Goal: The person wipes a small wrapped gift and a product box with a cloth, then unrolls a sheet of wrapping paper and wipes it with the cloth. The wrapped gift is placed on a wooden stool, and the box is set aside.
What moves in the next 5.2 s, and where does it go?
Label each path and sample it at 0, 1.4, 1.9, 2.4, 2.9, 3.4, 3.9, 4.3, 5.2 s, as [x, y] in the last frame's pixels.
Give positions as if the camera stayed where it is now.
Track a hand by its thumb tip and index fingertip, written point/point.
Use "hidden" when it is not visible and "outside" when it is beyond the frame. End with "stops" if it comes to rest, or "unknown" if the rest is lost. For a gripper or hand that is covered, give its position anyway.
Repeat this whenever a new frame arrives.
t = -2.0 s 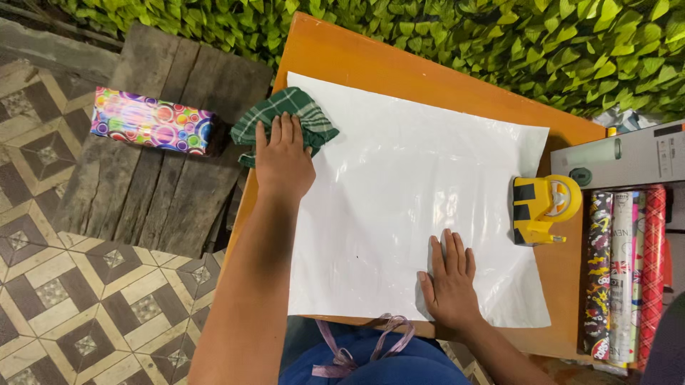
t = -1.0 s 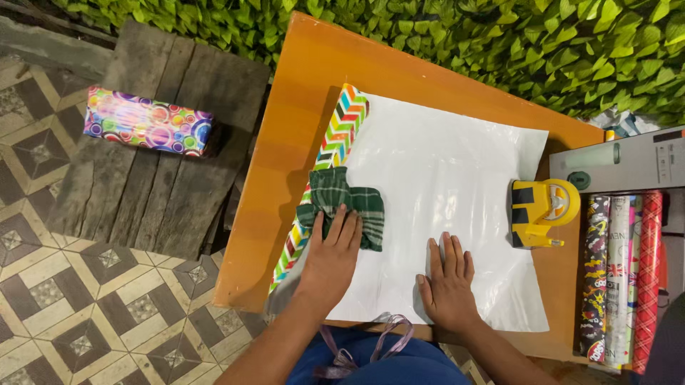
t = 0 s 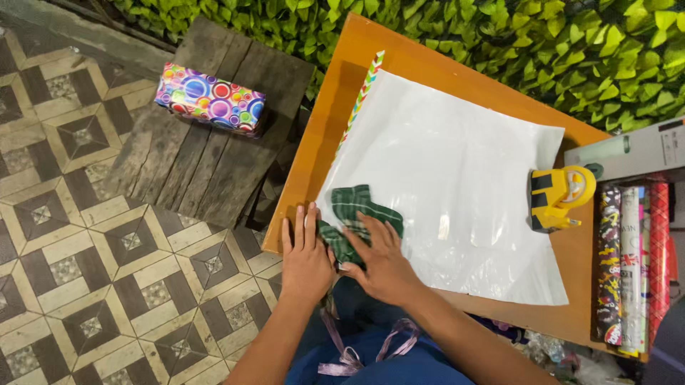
green plaid cloth: [359, 221] [516, 217] [462, 193] [538, 228] [589, 284] [607, 289] [645, 292] stops
chevron wrapping paper sheet with white back: [444, 187] [444, 187] [444, 187] [444, 187] [444, 187] [444, 187] [444, 187] [444, 187] [454, 89]
yellow tape dispenser: [560, 197] [560, 197] [560, 197] [560, 197] [560, 197] [560, 197] [554, 193] [591, 217] [640, 224]
left hand: [331, 245]/[316, 222] [324, 239]/[321, 203] [323, 241]/[319, 205] [324, 243]/[319, 205] [325, 240]/[321, 202] [324, 237]/[321, 203] [326, 259]/[323, 225] [299, 265]/[307, 231] [335, 184]/[270, 163]
right hand: [350, 263]/[350, 227] [486, 232]/[498, 213] [429, 224]/[432, 202] [501, 246]/[522, 226] [551, 287]/[572, 271] [562, 273]/[592, 273] [541, 212]/[565, 214] [572, 234]/[618, 232] [595, 205]/[577, 205]

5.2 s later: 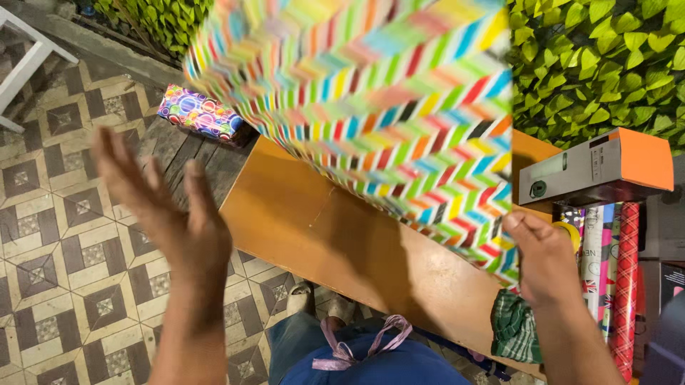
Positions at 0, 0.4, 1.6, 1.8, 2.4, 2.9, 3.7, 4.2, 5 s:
green plaid cloth: [515, 326] [515, 326] [515, 326] [515, 326] [515, 326] [515, 326] [389, 261] [436, 185] [442, 194]
chevron wrapping paper sheet with white back: [380, 107] [444, 115] [362, 178] [369, 188] [378, 187] [368, 190] stops
left hand: [209, 172]/[147, 150] [346, 214]/[360, 217] [277, 223]/[234, 202] [293, 223]/[267, 201] [319, 215]/[299, 189] [349, 244]/[328, 209] [376, 265]/[364, 228] [377, 272]/[371, 234] [379, 270]/[372, 233]
right hand: [506, 220]/[493, 219] [496, 213]/[481, 208] [420, 233]/[435, 206] [417, 258]/[435, 231] [430, 278]/[447, 250] [488, 328]/[527, 309] [395, 317]/[389, 280] [445, 215]/[446, 193] [468, 227]/[473, 207]

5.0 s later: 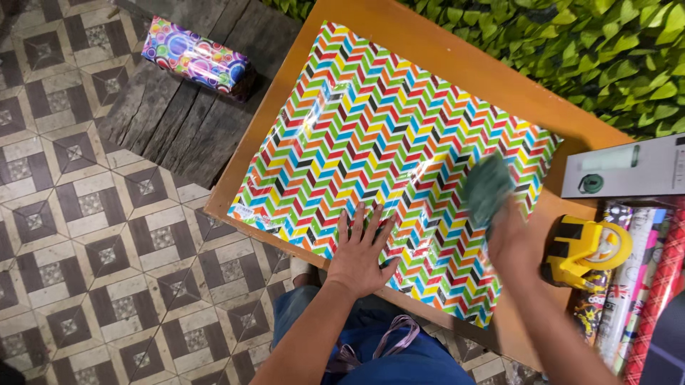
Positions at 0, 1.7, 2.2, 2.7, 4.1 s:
green plaid cloth: [488, 189] [403, 193] [405, 249] [481, 113] [395, 140]
left hand: [398, 260]/[392, 217] [401, 266]/[386, 219] [374, 253]/[353, 207] [375, 253]/[352, 206] [329, 248]/[290, 212]
right hand: [502, 216]/[511, 195] [431, 217]/[428, 193] [420, 273]/[410, 246] [481, 137]/[486, 111] [404, 171]/[399, 142]

